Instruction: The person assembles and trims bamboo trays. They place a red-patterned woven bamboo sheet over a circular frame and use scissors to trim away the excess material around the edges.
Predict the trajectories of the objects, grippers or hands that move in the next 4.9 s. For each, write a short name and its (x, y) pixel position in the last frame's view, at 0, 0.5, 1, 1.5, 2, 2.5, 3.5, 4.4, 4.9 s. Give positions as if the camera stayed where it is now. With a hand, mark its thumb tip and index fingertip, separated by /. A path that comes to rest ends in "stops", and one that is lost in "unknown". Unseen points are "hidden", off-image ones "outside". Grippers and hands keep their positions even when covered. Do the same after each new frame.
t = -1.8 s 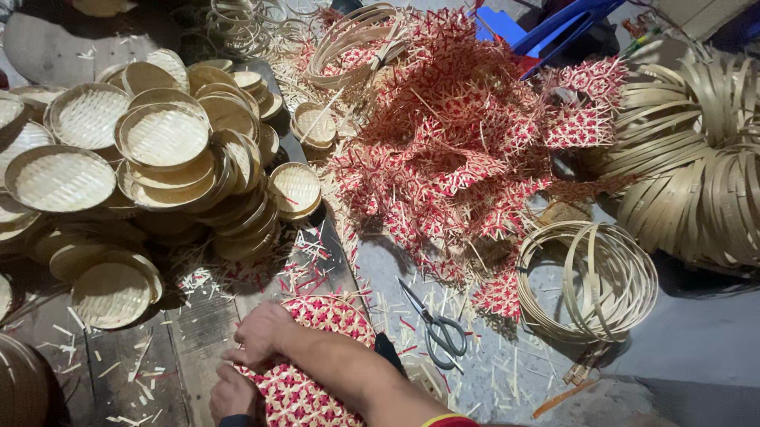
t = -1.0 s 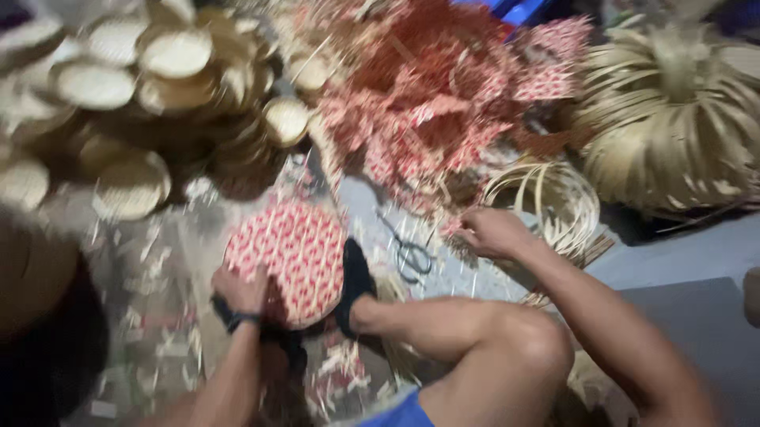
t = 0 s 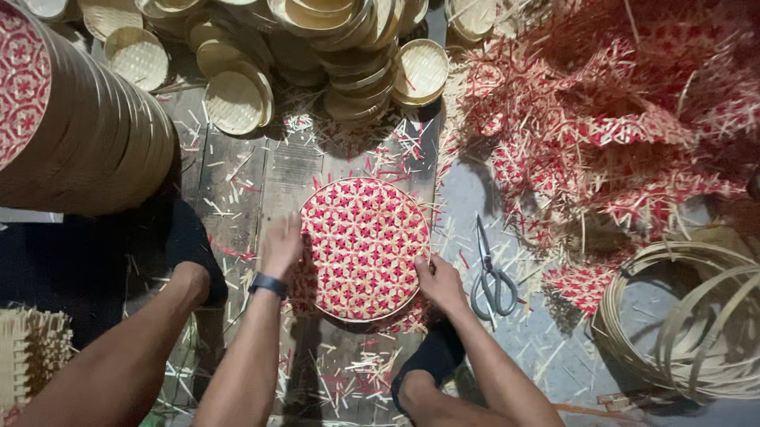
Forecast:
round red-patterned woven bamboo tray on wooden mold: (363, 249) (366, 238) (373, 248) (386, 253) (389, 262) (375, 269) (367, 260) (357, 262) (360, 261)
metal scissors: (489, 273) (489, 273) (489, 273) (489, 273) (496, 264) (494, 285) (499, 289) (409, 249) (450, 308)
left hand: (288, 211)/(285, 211) (243, 207)/(282, 213) (362, 263)/(319, 240) (370, 275)/(350, 238) (407, 234)/(402, 196) (404, 248)/(399, 222) (404, 278)/(377, 235) (366, 292)/(384, 254) (375, 287)/(388, 246)
right hand: (418, 257)/(424, 260) (480, 249)/(458, 246) (402, 255)/(407, 221) (397, 267)/(383, 229) (494, 277)/(511, 270) (478, 311)/(487, 298) (486, 309)/(496, 300) (396, 263)/(404, 282) (448, 327)/(458, 317)

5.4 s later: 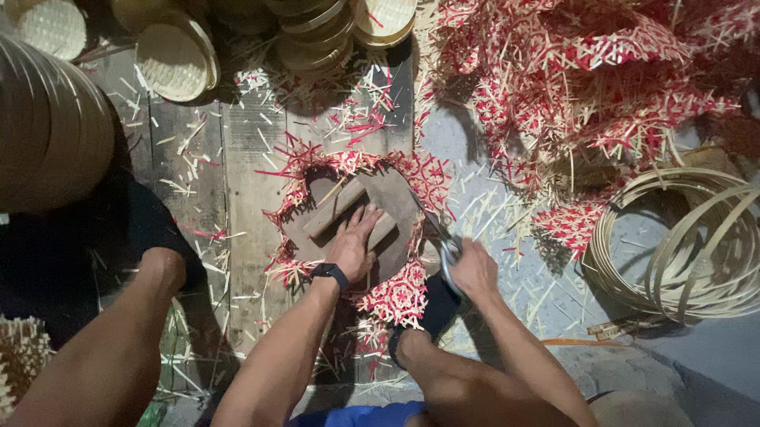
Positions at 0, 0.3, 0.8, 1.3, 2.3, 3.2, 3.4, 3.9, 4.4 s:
metal scissors: (442, 240) (440, 220) (443, 210) (447, 202) (445, 210) (427, 205) (433, 202) (448, 201) (418, 202)
left hand: (367, 255)/(379, 211) (369, 257)/(378, 210) (354, 262)/(379, 220) (346, 267)/(380, 232) (384, 216)/(325, 223) (395, 241)/(336, 219) (396, 245)/(340, 216) (389, 266)/(350, 217) (381, 262)/(359, 210)
right hand: (444, 248)/(456, 243) (451, 231)/(459, 220) (454, 220)/(465, 214) (451, 215)/(466, 205) (450, 218)/(459, 206) (449, 223)/(451, 210) (439, 209)/(446, 190) (455, 215)/(467, 194) (426, 215)/(442, 204)

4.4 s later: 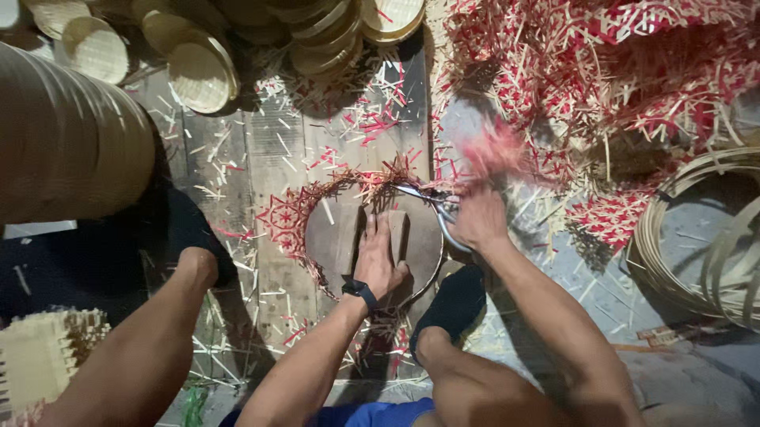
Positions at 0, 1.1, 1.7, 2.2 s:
left hand: (404, 266)/(380, 215) (376, 274)/(392, 227) (371, 276)/(393, 247) (380, 287)/(385, 249)
right hand: (450, 217)/(468, 205) (454, 204)/(467, 195) (473, 218)/(478, 205) (466, 219)/(470, 201)

